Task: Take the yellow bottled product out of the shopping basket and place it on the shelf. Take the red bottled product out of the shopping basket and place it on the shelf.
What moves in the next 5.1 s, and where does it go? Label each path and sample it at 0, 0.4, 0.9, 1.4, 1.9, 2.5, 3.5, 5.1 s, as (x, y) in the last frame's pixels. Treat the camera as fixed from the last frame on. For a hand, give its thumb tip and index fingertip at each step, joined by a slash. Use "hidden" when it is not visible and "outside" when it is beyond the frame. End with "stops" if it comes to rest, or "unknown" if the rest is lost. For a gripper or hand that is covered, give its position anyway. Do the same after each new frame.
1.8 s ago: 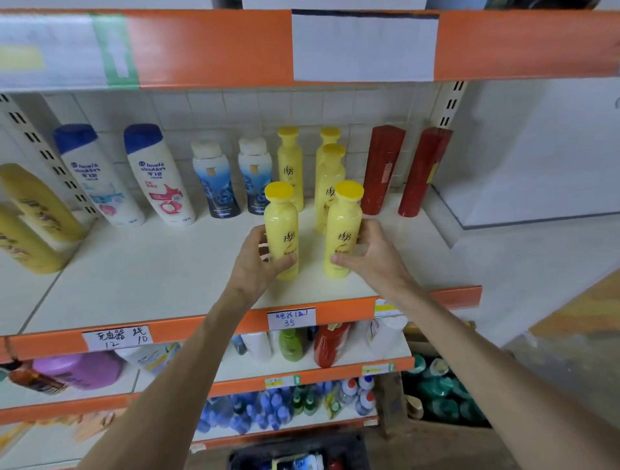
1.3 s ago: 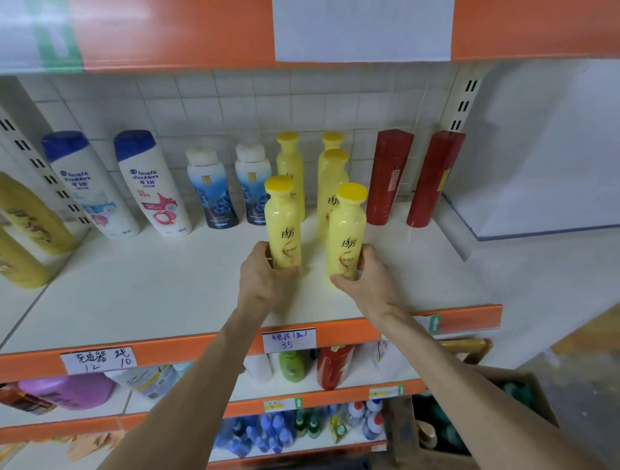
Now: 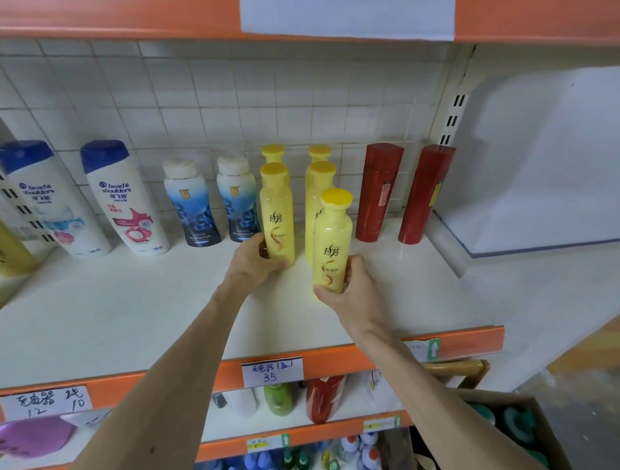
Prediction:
yellow bottle with round cap: (331, 242) (327, 239) (326, 237) (325, 240) (323, 232) stops
left hand: (288, 262)/(276, 239) (288, 260)/(278, 238) (288, 260)/(277, 237) (248, 272)/(235, 252) (209, 437)/(228, 429) outside outside outside
right hand: (312, 288)/(334, 270) (309, 284)/(332, 266) (309, 281)/(332, 263) (308, 292)/(342, 259) (323, 459)/(330, 438) outside outside outside

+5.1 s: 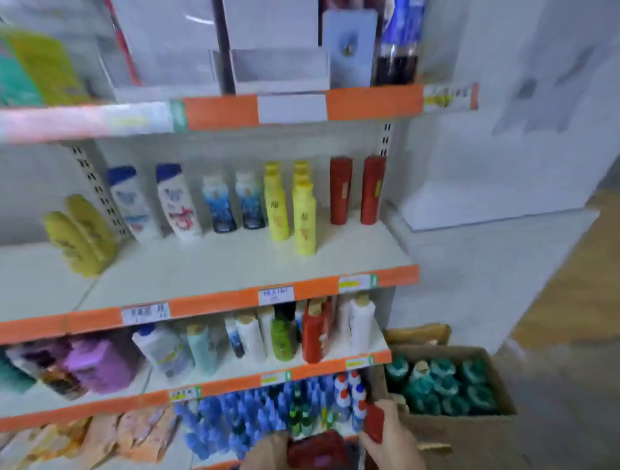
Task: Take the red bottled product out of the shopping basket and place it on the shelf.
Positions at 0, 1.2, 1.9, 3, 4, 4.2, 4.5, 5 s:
red bottle with angular cap: (318, 452) (331, 258) (350, 216) (347, 203) (346, 203) (345, 202) (358, 202) (368, 188)
red bottle with angular cap: (373, 428) (387, 258) (398, 208) (380, 203) (382, 201) (381, 201) (383, 202) (381, 209)
left hand: outside (338, 240)/(321, 228) (359, 204)/(346, 185) (357, 191)/(346, 180) (357, 199)/(344, 187) (356, 226)/(345, 214) (357, 231)/(351, 222) (356, 196)/(341, 189)
right hand: (354, 429)/(368, 403) (377, 234)/(395, 218) (393, 186)/(406, 176) (372, 186)/(381, 181) (375, 185)/(379, 180) (377, 185)/(379, 181) (378, 182)/(380, 181) (379, 191)/(379, 180)

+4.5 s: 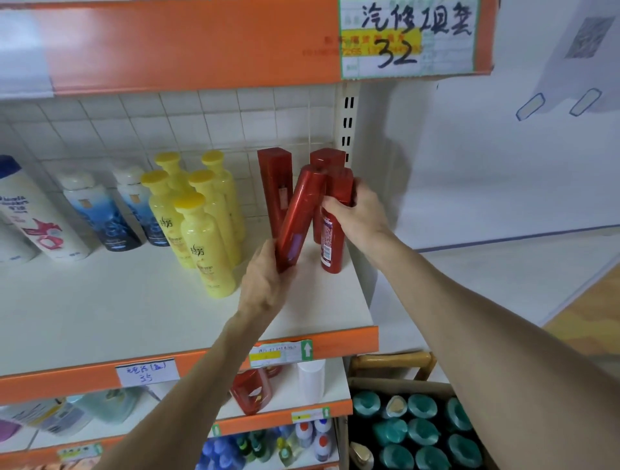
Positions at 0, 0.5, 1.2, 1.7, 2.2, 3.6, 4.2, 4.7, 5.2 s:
red bottle with angular cap: (299, 218) (278, 220) (285, 231) (283, 219) stops
left hand: (292, 266)/(285, 249) (243, 240)/(223, 222) (293, 195)/(279, 176) (293, 210)/(276, 192) (298, 225)/(279, 204) (296, 255)/(282, 233) (297, 253)/(282, 229) (297, 252)/(281, 232) (300, 262)/(278, 256)
right hand: (322, 194)/(329, 190) (325, 206)/(327, 188) (320, 198)/(328, 187) (320, 200)/(327, 189) (322, 199)/(336, 186) (311, 249)/(333, 235) (314, 249)/(334, 234) (314, 251)/(334, 237) (322, 264)/(346, 253)

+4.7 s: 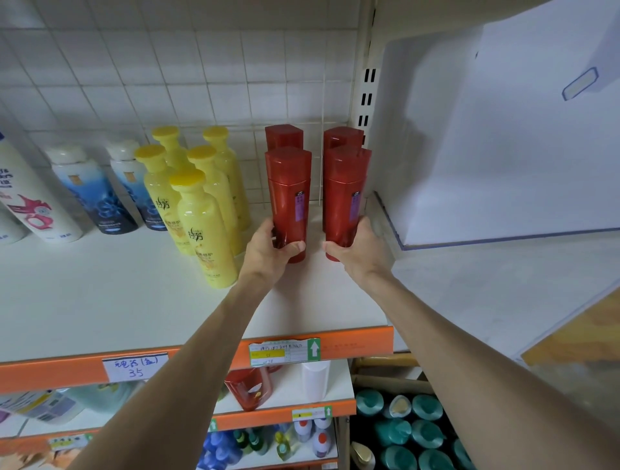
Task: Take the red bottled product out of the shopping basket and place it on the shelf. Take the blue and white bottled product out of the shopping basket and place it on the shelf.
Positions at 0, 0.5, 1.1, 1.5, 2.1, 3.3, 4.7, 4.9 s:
left hand: (305, 242)/(289, 219) (309, 252)/(284, 245) (177, 342)/(188, 323) outside outside outside outside outside
right hand: (324, 241)/(346, 226) (333, 256)/(358, 245) (296, 306)/(300, 305) outside outside outside outside outside

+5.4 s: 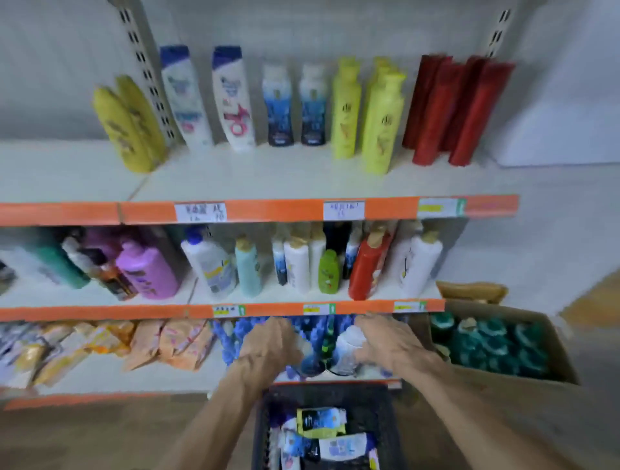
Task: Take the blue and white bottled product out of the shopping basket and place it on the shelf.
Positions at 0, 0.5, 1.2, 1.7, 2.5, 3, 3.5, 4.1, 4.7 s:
blue and white bottle: (306, 355) (287, 178) (240, 79) (252, 108) (267, 108) stops
blue and white bottle: (347, 351) (425, 151) (338, 91) (305, 105) stops
left hand: (289, 349)/(282, 343) (290, 172)/(266, 162) (247, 85)/(237, 68) (263, 102)/(265, 88) (278, 95)/(281, 79) (280, 94)/(281, 77) (282, 90)/(281, 75) (287, 91)/(288, 76) (282, 92)/(284, 77)
right hand: (353, 349)/(358, 325) (408, 167)/(424, 140) (340, 106)/(361, 95) (310, 108)/(328, 94) (308, 95)/(312, 78) (296, 89)/(303, 78) (300, 94)/(311, 82) (307, 91)/(317, 81) (306, 90)/(321, 80)

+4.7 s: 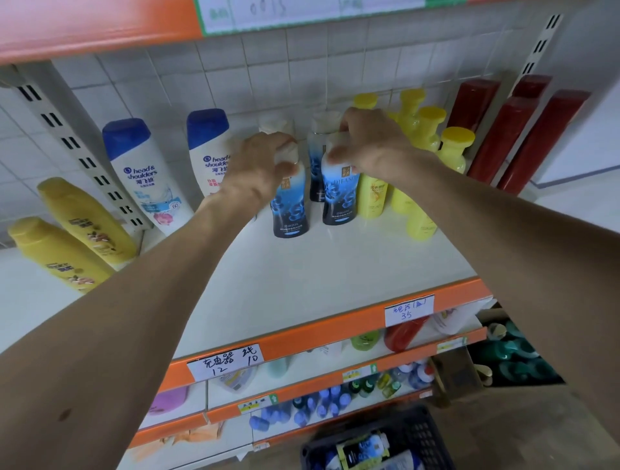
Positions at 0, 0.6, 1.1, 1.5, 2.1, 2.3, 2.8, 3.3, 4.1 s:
left hand: (297, 163)/(292, 137) (295, 163)/(291, 134) (293, 165)/(289, 135) (294, 164)/(290, 135) (295, 167)/(292, 140) (289, 162)/(287, 138) (297, 165)/(290, 132) (303, 194)/(283, 161) (394, 440)/(390, 415)
right hand: (331, 156)/(344, 135) (326, 153)/(339, 135) (324, 154)/(335, 135) (328, 154)/(338, 137) (326, 152)/(336, 129) (326, 154)/(335, 130) (329, 150)/(342, 115) (377, 181)/(385, 156) (446, 399)/(434, 380)

